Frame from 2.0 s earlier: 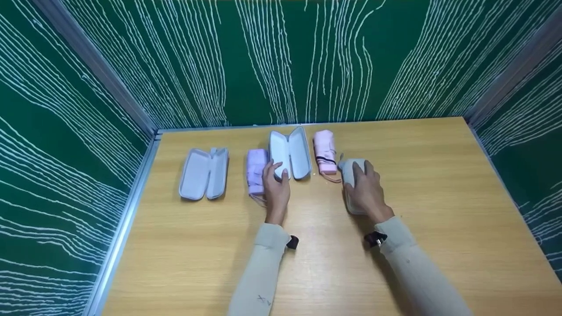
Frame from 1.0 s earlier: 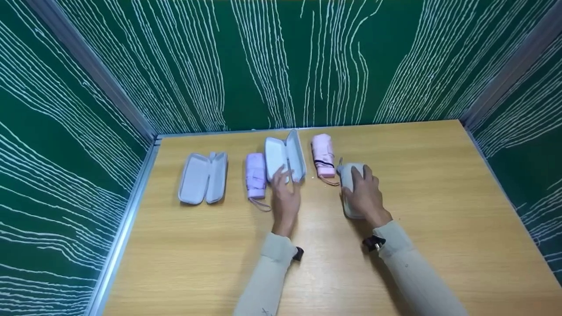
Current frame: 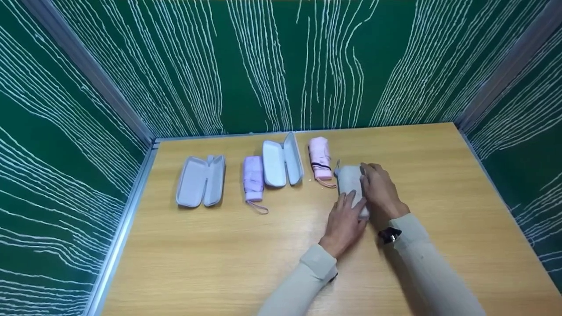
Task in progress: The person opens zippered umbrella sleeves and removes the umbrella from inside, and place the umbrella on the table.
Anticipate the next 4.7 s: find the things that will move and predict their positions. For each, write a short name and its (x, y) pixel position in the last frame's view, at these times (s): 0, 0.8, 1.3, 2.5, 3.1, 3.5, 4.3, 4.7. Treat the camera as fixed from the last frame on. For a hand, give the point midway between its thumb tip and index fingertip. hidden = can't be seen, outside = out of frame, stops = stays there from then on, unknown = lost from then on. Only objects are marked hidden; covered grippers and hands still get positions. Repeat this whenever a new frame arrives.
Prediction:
left hand: (376, 207) (373, 211) (369, 212) (361, 219) stops
right hand: (373, 168) (371, 165) (372, 169) (372, 175) (370, 178) (368, 178) (368, 178) (365, 173)

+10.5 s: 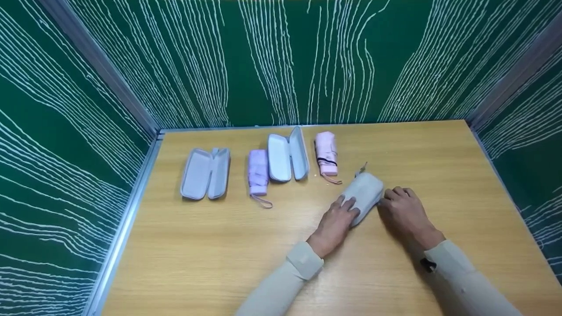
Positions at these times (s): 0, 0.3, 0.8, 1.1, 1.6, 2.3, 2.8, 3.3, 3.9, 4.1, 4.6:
left hand: (363, 214) (365, 214) (365, 213) (365, 213) (367, 211) (371, 211) stops
right hand: (395, 200) (393, 200) (394, 200) (393, 201) (391, 204) (391, 208) (391, 209) (391, 210) (392, 216) stops

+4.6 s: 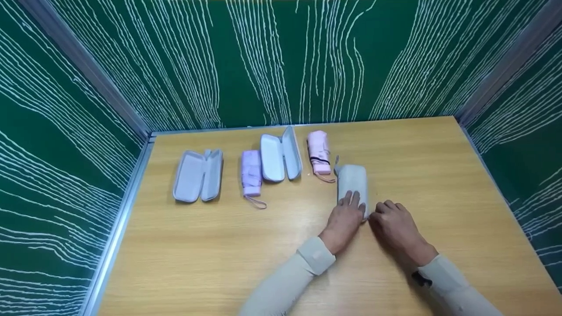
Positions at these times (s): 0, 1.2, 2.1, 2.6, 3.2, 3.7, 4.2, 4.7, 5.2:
left hand: (367, 206) (373, 206) (372, 206) (374, 205) (378, 204) stops
right hand: (385, 215) (383, 220) (387, 221) (389, 221) (387, 222) (392, 224) (396, 223) (400, 223) (401, 223)

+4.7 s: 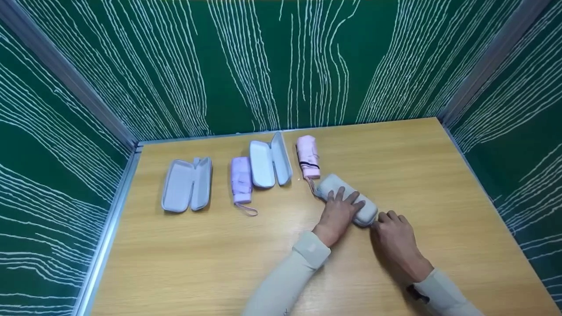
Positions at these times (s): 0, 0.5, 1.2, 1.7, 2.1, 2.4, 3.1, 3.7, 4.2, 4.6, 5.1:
right hand: (390, 223) (391, 224) (389, 225) (385, 225) (384, 225) (383, 227) (384, 225) (377, 224) (374, 224) (369, 222) (363, 220)

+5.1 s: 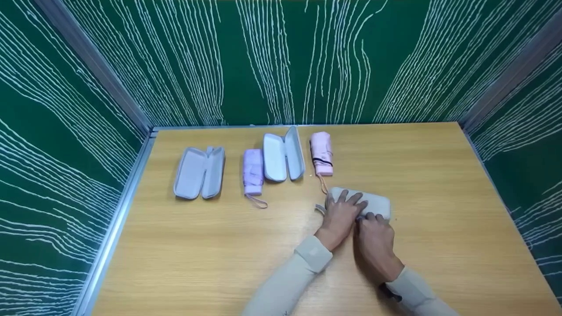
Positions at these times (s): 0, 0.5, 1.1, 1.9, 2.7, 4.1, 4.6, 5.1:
right hand: (375, 221) (373, 219) (367, 220) (361, 216) (374, 209) (380, 210) (379, 213) (379, 216)

